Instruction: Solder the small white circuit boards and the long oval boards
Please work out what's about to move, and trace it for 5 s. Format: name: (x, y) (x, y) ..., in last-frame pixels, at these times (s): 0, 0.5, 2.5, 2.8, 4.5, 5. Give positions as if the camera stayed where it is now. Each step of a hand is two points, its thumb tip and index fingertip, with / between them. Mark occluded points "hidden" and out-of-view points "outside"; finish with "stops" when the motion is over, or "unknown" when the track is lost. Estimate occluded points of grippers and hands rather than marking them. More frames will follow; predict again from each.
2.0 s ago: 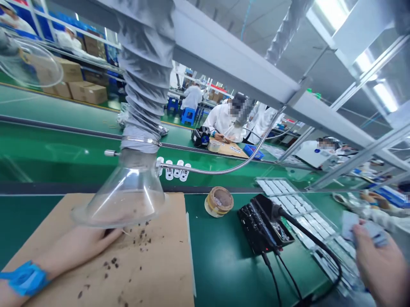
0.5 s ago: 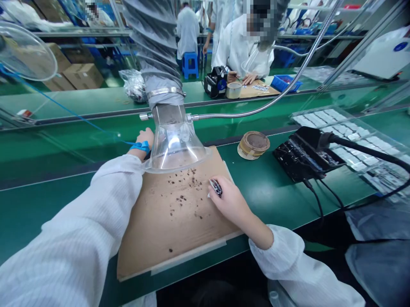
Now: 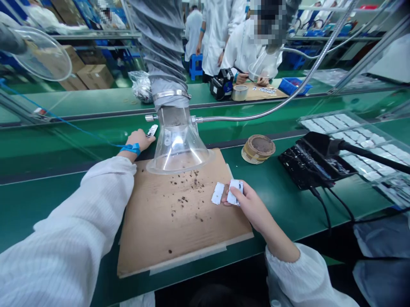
bunch of small white circuit boards: (232, 193) (236, 195) (220, 207) (220, 213) stops
long white oval board: (152, 131) (80, 191) hidden hidden (69, 195) (69, 195)
long white oval board: hidden hidden (133, 136) (132, 136) (84, 190) (84, 190)
left hand: (159, 138)/(154, 137) (81, 198)/(71, 200) (141, 140)/(120, 137) (138, 139)/(119, 137) unknown
right hand: (229, 185)/(228, 186) (232, 185)/(232, 186) (228, 207)/(229, 203) (232, 212)/(227, 209) (228, 198)/(216, 194) (222, 194)/(214, 200)

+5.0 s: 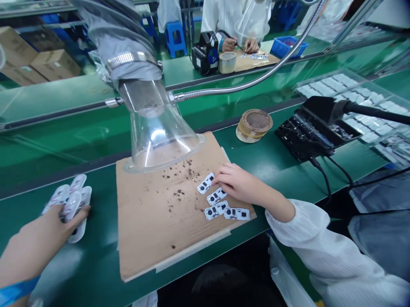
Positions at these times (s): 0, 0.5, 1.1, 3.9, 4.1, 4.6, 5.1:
bunch of small white circuit boards: (218, 200) (218, 202) (211, 181) (205, 170) stops
long white oval board: hidden (123, 185) (141, 195) (185, 184) stops
black soldering iron: (352, 107) (352, 107) (352, 107) (352, 107) (319, 140) (228, 174) (228, 181)
thin silver solder wire: hidden hidden hidden (131, 239) (135, 228) (138, 220) (139, 219)
right hand: (220, 180)/(212, 187) (233, 225)/(224, 217) (222, 193)/(212, 187) unknown

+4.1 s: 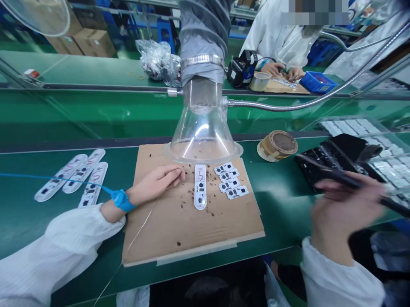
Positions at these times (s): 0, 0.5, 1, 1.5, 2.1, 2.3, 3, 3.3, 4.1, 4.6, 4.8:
black soldering iron: (343, 178) (244, 187) (242, 193) (240, 195) (239, 196) (237, 195) (236, 195) (235, 196) (236, 196) (246, 189) (247, 188)
thin silver solder wire: (149, 217) (154, 209) (155, 208) (155, 208) (156, 209) (155, 209) (155, 208) (155, 208) (155, 208) (152, 219) (151, 221)
left hand: (182, 169)/(181, 182) (187, 180)/(173, 189) (189, 181)/(178, 190) (191, 180)/(180, 189) (189, 179)/(177, 189) (189, 179)/(176, 189) (189, 178)/(181, 188) (189, 178)/(177, 188) (189, 180)/(177, 190) (197, 197)/(194, 198) (199, 198)/(197, 193)
right hand: (391, 186)/(349, 180) (239, 180)/(237, 180) (237, 184)/(234, 187) (232, 187)/(231, 190) (231, 189)/(230, 190) (228, 188)/(227, 190) (227, 189)/(226, 190) (227, 190)/(227, 191) (228, 189)/(227, 190) (242, 181)/(239, 183) (243, 179)/(240, 181)

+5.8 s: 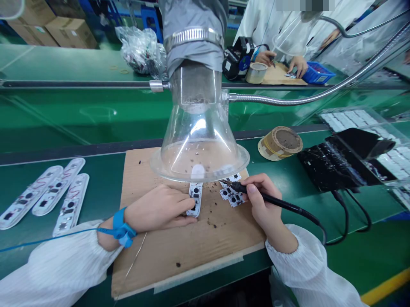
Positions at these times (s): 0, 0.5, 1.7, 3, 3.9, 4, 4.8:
long white oval board: (195, 191) (192, 180) (191, 181) (209, 195) (210, 196) (211, 195) (140, 121)
black soldering iron: (250, 191) (254, 190) (257, 186) (249, 201) (264, 193) (268, 192) (270, 183)
thin silver solder wire: (141, 244) (139, 231) (140, 244) (156, 237) hidden hidden (96, 206)
left hand: (199, 217)/(184, 214) (181, 190)/(180, 192) (189, 193)/(181, 191) (203, 186)/(196, 192) (211, 193)/(193, 201) (216, 199)/(194, 205) (139, 119)/(122, 124)
right hand: (246, 183)/(242, 187) (251, 182)/(246, 185) (258, 179)/(252, 181) (244, 192)/(240, 198) (265, 183)/(256, 188) (270, 182)/(260, 185) (271, 175)/(262, 175)

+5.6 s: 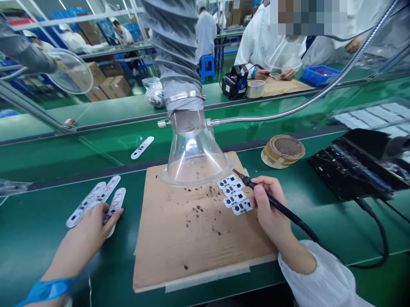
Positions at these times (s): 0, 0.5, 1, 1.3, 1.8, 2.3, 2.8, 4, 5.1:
long white oval board: (133, 207) (172, 201) (186, 199) (183, 192) stops
black soldering iron: (259, 190) (259, 191) (251, 196) (209, 210) (219, 199) (226, 190) (228, 198) (227, 200) (224, 200)
thin silver solder wire: (130, 218) (142, 226) (158, 237) (149, 233) (134, 228) (135, 225) stops
right hand: (256, 184)/(251, 184) (255, 184)/(252, 183) (240, 190)/(233, 190) (190, 212)/(193, 212) (204, 193)/(206, 201) (218, 186)/(219, 185) (219, 193)/(220, 194) (216, 196)/(214, 194) (216, 196)/(214, 198)

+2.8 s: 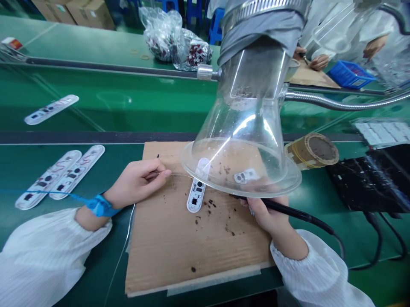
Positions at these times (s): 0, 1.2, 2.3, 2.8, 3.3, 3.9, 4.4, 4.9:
black soldering iron: (255, 200) (253, 202) (251, 202) (248, 201) stops
right hand: (247, 193)/(241, 192) (238, 194)/(235, 191) (240, 196)/(237, 196) (237, 195)/(236, 199) (236, 195)/(234, 193) (236, 195)/(229, 186) (235, 196)/(228, 183) (235, 195)/(229, 189)

